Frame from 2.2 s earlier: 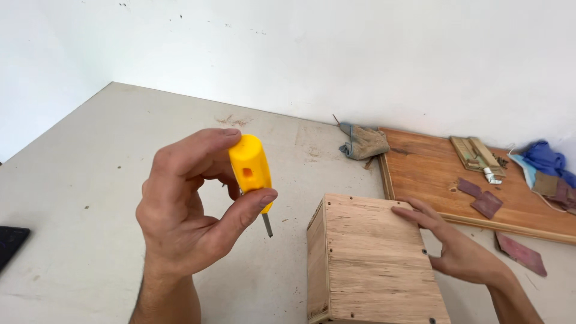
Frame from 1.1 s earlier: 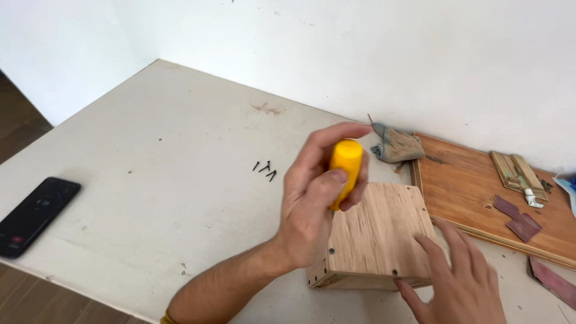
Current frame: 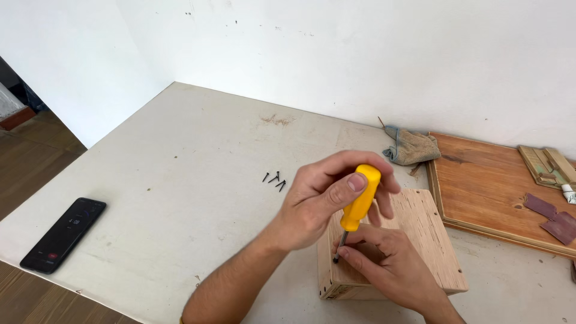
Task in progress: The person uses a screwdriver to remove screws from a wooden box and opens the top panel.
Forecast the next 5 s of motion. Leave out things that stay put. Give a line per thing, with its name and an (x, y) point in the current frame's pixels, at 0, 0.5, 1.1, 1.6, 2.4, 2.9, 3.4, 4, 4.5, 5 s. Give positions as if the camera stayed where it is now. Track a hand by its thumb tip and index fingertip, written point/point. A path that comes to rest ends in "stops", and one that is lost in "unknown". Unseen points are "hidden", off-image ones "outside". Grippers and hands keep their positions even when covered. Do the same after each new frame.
yellow-handled screwdriver: (356, 207) (355, 207) (366, 217) (350, 213) (366, 209) (361, 212) (361, 215) (361, 214) (353, 223) (373, 220)
black screw: (336, 260) hidden hidden (351, 257) (347, 256) hidden hidden hidden hidden hidden
left hand: (360, 177)/(390, 172) (395, 206)/(356, 184) (386, 241)/(389, 204) (347, 189)/(380, 158) (386, 218)/(392, 183) (384, 218)/(383, 186) (397, 224)/(381, 185) (367, 222)/(378, 185) (362, 231)/(384, 183) (387, 225)/(394, 188)
right hand: (341, 249)/(342, 255) (347, 252)/(348, 218) (338, 260)/(339, 243) (348, 235)/(326, 217) (354, 245)/(341, 221) (349, 250)/(345, 231) (349, 250)/(355, 232) (346, 246)/(338, 235) (350, 246)/(349, 247) (356, 242)/(353, 232)

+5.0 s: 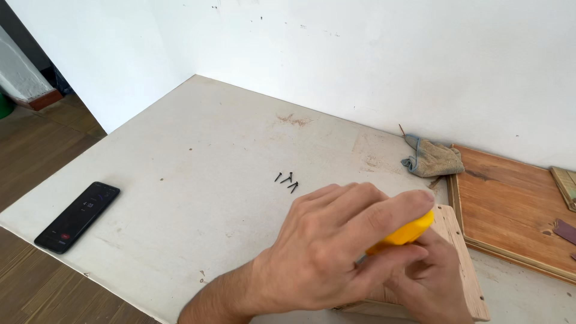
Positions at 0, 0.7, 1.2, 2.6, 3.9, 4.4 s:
yellow-handled screwdriver: (398, 234) (423, 239) (406, 234) (475, 269) (527, 312) (531, 310)
left hand: (418, 242)/(432, 203) (422, 249)/(444, 211) (426, 244)/(411, 213) (527, 285)/(528, 241) (574, 311)/outside (561, 308)/outside
right hand: (374, 255)/(371, 243) (380, 266)/(375, 270) (375, 261)/(382, 243) (453, 298)/(450, 284) (460, 305)/(455, 278) (478, 312)/(470, 285)

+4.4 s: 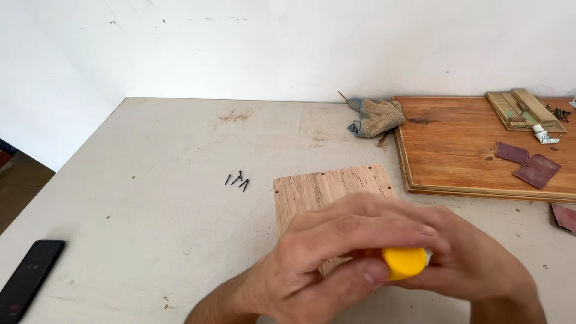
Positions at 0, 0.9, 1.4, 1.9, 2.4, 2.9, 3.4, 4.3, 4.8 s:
yellow-handled screwdriver: (400, 263) (355, 228) (357, 237) (342, 215) (373, 296) (364, 247) (223, 200) (267, 215) (262, 215)
left hand: (388, 265)/(421, 232) (395, 243)/(360, 194) (402, 252)/(358, 208) (391, 246)/(373, 220) (348, 286)/(399, 273) (379, 284)/(365, 209) (211, 155)/(214, 130) (281, 184)/(289, 169) (297, 222)/(301, 220)
right hand: (380, 272)/(373, 247) (361, 262)/(364, 236) (357, 265)/(361, 232) (348, 272)/(350, 235) (363, 291)/(357, 280) (355, 271)/(355, 245) (356, 226)/(347, 211) (339, 202)/(339, 171) (349, 246)/(354, 239)

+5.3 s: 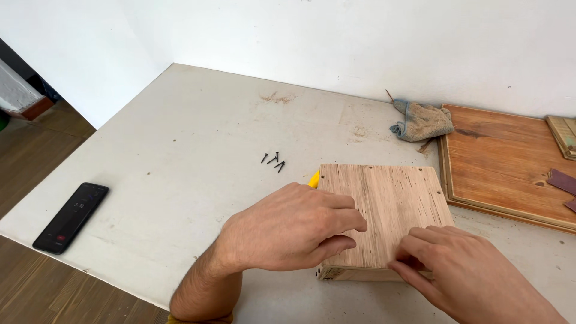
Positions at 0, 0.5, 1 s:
left hand: (350, 241)/(354, 233) (386, 273)/(400, 271) (392, 267)/(397, 264)
right hand: (394, 268)/(407, 271) (419, 275)/(395, 232) (416, 277)/(396, 243)

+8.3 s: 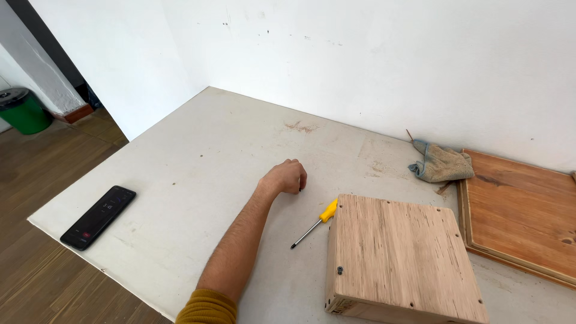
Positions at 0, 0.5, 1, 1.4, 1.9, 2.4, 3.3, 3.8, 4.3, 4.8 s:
left hand: (294, 192)/(303, 188) (292, 194)/(301, 190) (337, 226)/(343, 223) (320, 264)/(315, 275) (327, 273)/(316, 280) (331, 281)/(328, 274) (326, 274)/(318, 277) (345, 281)/(313, 279) (345, 274)/(319, 268) (269, 163)/(273, 167)

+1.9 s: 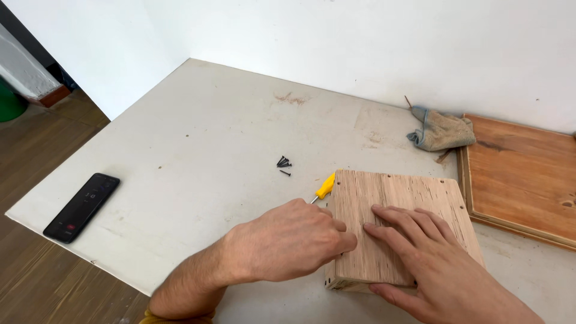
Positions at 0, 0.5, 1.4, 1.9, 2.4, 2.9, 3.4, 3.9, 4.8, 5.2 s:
square plywood panel: (406, 227) (406, 227) (406, 227) (406, 227) (406, 227) (406, 227) (406, 227) (406, 227) (446, 197) outside
left hand: (334, 247)/(323, 254) (339, 254)/(335, 248) (333, 247)/(324, 251) (354, 253)/(319, 253) (353, 247)/(325, 242) (264, 134)/(269, 139) (271, 152)/(278, 147) (295, 156)/(309, 139) (361, 170)/(380, 156) (383, 197)/(390, 180)
right hand: (370, 289)/(365, 230) (372, 289)/(366, 230) (371, 290)/(364, 229) (371, 290)/(364, 230) (371, 290)/(363, 229) (372, 287)/(364, 227) (376, 288)/(364, 223) (419, 299)/(416, 212) (506, 251)/(485, 200) outside

